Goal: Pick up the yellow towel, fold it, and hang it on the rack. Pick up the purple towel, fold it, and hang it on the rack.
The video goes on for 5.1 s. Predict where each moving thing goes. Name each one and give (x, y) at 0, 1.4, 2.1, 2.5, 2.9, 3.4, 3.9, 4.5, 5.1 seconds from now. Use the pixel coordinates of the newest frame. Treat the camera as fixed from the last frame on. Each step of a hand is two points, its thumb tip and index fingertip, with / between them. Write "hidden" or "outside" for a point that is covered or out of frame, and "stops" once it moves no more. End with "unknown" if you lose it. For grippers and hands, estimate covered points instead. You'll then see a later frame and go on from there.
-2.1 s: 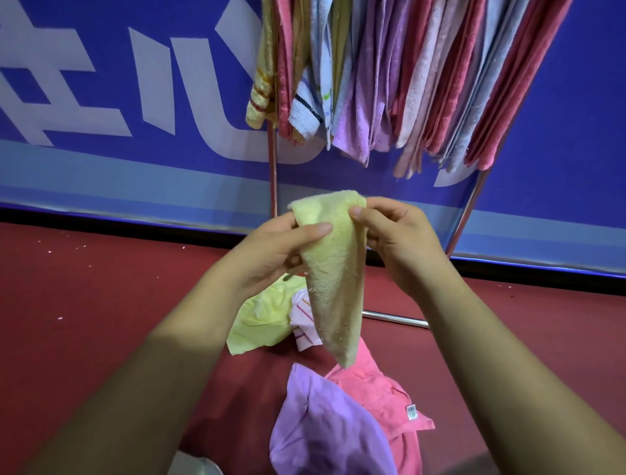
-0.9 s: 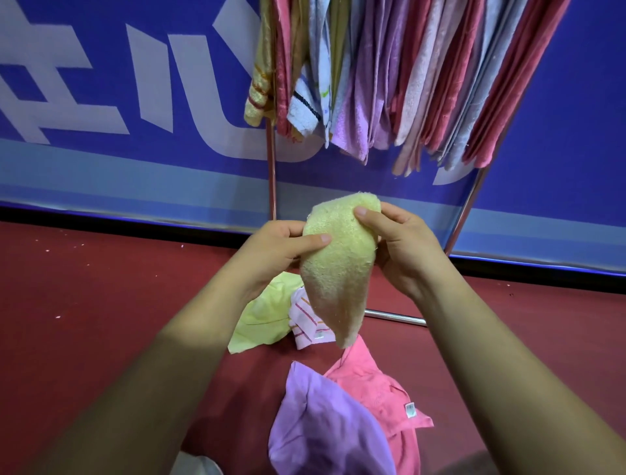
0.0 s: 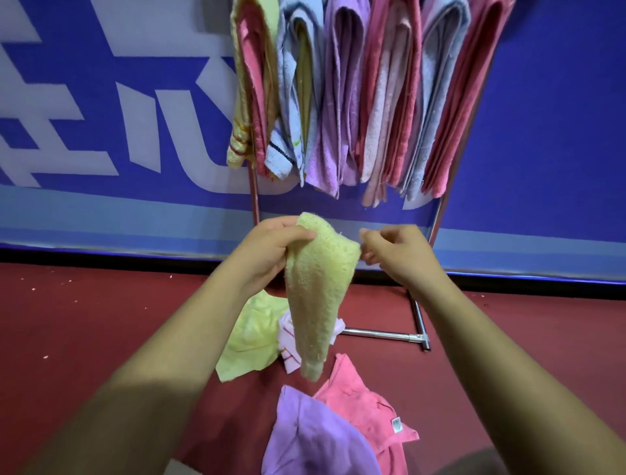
yellow terry towel: (319, 279) (450, 67) (434, 80) (450, 76) (439, 86) (449, 83) (436, 81) (403, 151) (403, 151)
left hand: (314, 236)/(325, 235) outside outside (461, 4)/(459, 3) (442, 44)/(446, 15) (408, 44)/(416, 33) (421, 75)/(433, 38) (358, 161)/(363, 149) (294, 320)/(298, 319)
right hand: (362, 231)/(366, 257) outside outside (457, 7)/(450, 6) (445, 46)/(443, 28) (480, 36)/(468, 40) (463, 63)/(455, 52) (430, 159)/(441, 156) (345, 322)/(355, 314)

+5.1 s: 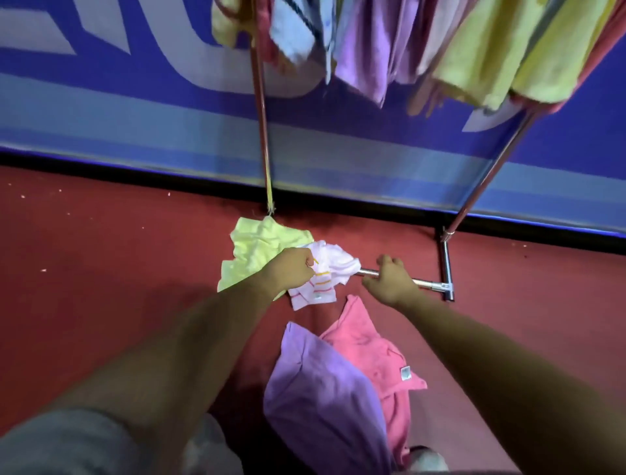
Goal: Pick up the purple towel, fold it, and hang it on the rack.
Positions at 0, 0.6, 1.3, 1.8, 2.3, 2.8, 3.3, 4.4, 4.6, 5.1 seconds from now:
purple terry towel: (325, 402) (321, 399) (324, 358) (315, 371) outside (256, 465) (252, 449) (279, 429) (294, 447) (272, 445)
left hand: (304, 270)/(308, 268) (296, 345)/(280, 332) (325, 299)/(323, 298) (314, 260)/(321, 239) (283, 259)/(270, 274) (314, 284)/(313, 280) (287, 241)/(281, 254) (308, 266)/(312, 251) (321, 284)/(307, 305) (288, 245)/(280, 244)
right hand: (366, 278)/(379, 268) (328, 356)/(334, 348) (354, 332)/(357, 331) (352, 289)/(354, 286) (336, 272)/(330, 286) (326, 259)/(316, 271) (353, 289)/(343, 291) (327, 308)/(333, 313) (330, 313)/(333, 310) (341, 318)/(357, 310)

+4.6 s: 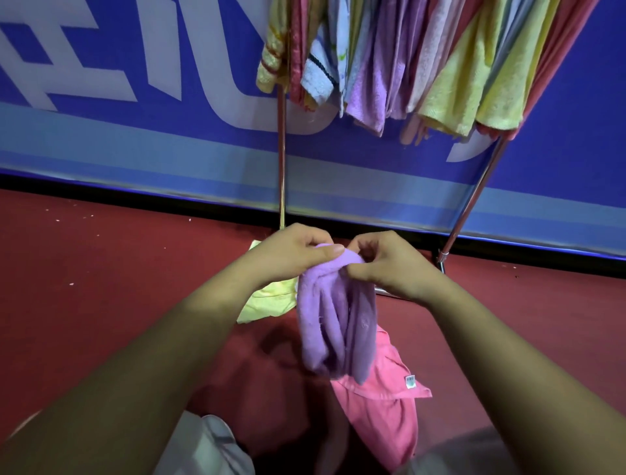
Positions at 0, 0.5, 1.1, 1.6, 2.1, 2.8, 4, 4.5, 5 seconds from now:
purple terry towel: (336, 311) (323, 299) (327, 296) (329, 315) (313, 319) (323, 287) (322, 316) (342, 291) (348, 247)
left hand: (342, 247)/(331, 263) (318, 217)/(310, 221) (311, 217)/(302, 227) (334, 227)/(328, 236) (324, 249)/(335, 221) (285, 205)/(285, 207) (338, 229)/(338, 231) (319, 238)/(290, 245) (314, 164)/(309, 170)
right hand: (348, 273)/(351, 270) (358, 272)/(369, 270) (377, 242)/(372, 241) (345, 260)/(354, 262) (344, 260)/(358, 265) (380, 225)/(389, 235) (341, 235)/(338, 234) (397, 207)/(407, 215) (420, 157)/(443, 171)

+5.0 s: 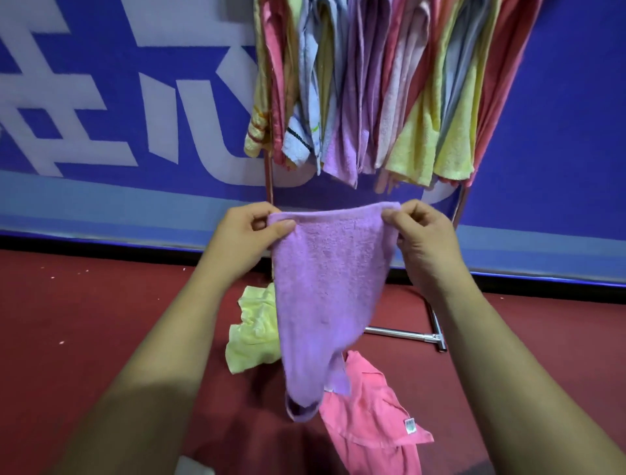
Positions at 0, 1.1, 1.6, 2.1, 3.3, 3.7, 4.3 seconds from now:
purple terry towel: (325, 294) (338, 320) (312, 329) (316, 327) (315, 313) (298, 307) (321, 300)
left hand: (291, 224)/(287, 229) (326, 248)/(332, 244) (325, 233)/(323, 232) (317, 240)/(306, 243) (324, 225)/(330, 212) (280, 193)/(285, 197) (321, 238)/(322, 227)
right hand: (380, 213)/(398, 226) (376, 221)/(381, 219) (335, 231)/(331, 227) (338, 236)/(338, 227) (343, 206)/(340, 195) (320, 261)/(319, 262) (350, 211)/(343, 220)

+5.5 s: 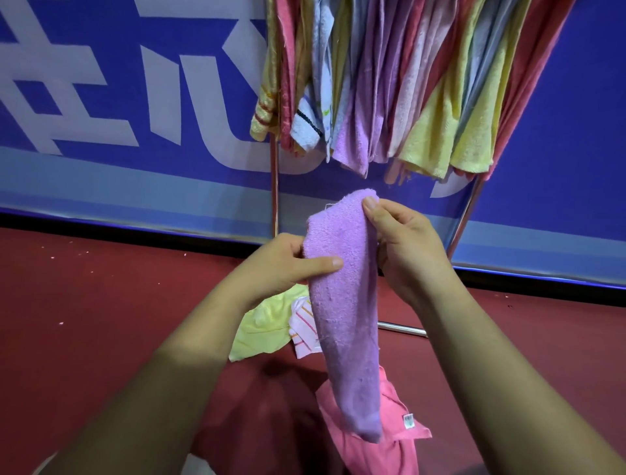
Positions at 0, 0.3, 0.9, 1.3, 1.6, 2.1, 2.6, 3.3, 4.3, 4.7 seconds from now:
purple terry towel: (346, 304) (345, 299) (327, 278) (346, 309) (353, 295) (327, 284) (347, 304) (357, 299) (540, 94) (618, 42)
left hand: (338, 261)/(339, 263) (332, 238)/(340, 233) (311, 215)/(317, 197) (338, 238)/(345, 243) (344, 265)/(346, 260) (319, 227)/(322, 214) (340, 244)/(345, 255) (353, 251)/(357, 242) (520, 11)/(500, 47) outside
right hand: (363, 200)/(346, 211) (367, 203)/(361, 221) (348, 248)/(338, 243) (360, 222)/(348, 220) (373, 210)/(368, 216) (358, 242)/(345, 232) (366, 223)/(355, 221) (391, 243)/(393, 246) outside/(615, 3) outside

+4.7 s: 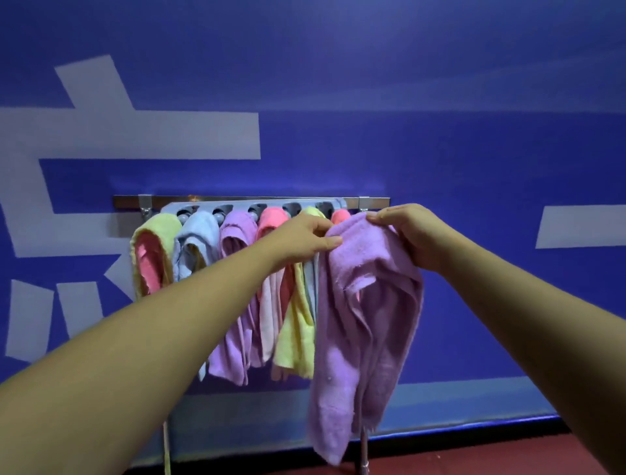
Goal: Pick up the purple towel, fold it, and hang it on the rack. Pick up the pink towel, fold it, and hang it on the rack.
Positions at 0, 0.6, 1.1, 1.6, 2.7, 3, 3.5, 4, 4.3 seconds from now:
purple terry towel: (364, 313) (342, 280) (340, 291) (346, 284) (349, 278) (350, 278) (348, 297) stops
left hand: (341, 241)/(329, 249) (330, 210)/(329, 208) (347, 220)/(343, 225) (356, 235)/(355, 225) (344, 294)/(337, 275) (344, 304)/(336, 285) (302, 380)/(302, 362) outside outside
right hand: (366, 221)/(357, 226) (347, 209)/(347, 211) (356, 225)/(351, 224) (354, 236)/(344, 222) (371, 283)/(370, 277) (364, 298)/(360, 291) (340, 374)/(357, 368) outside outside

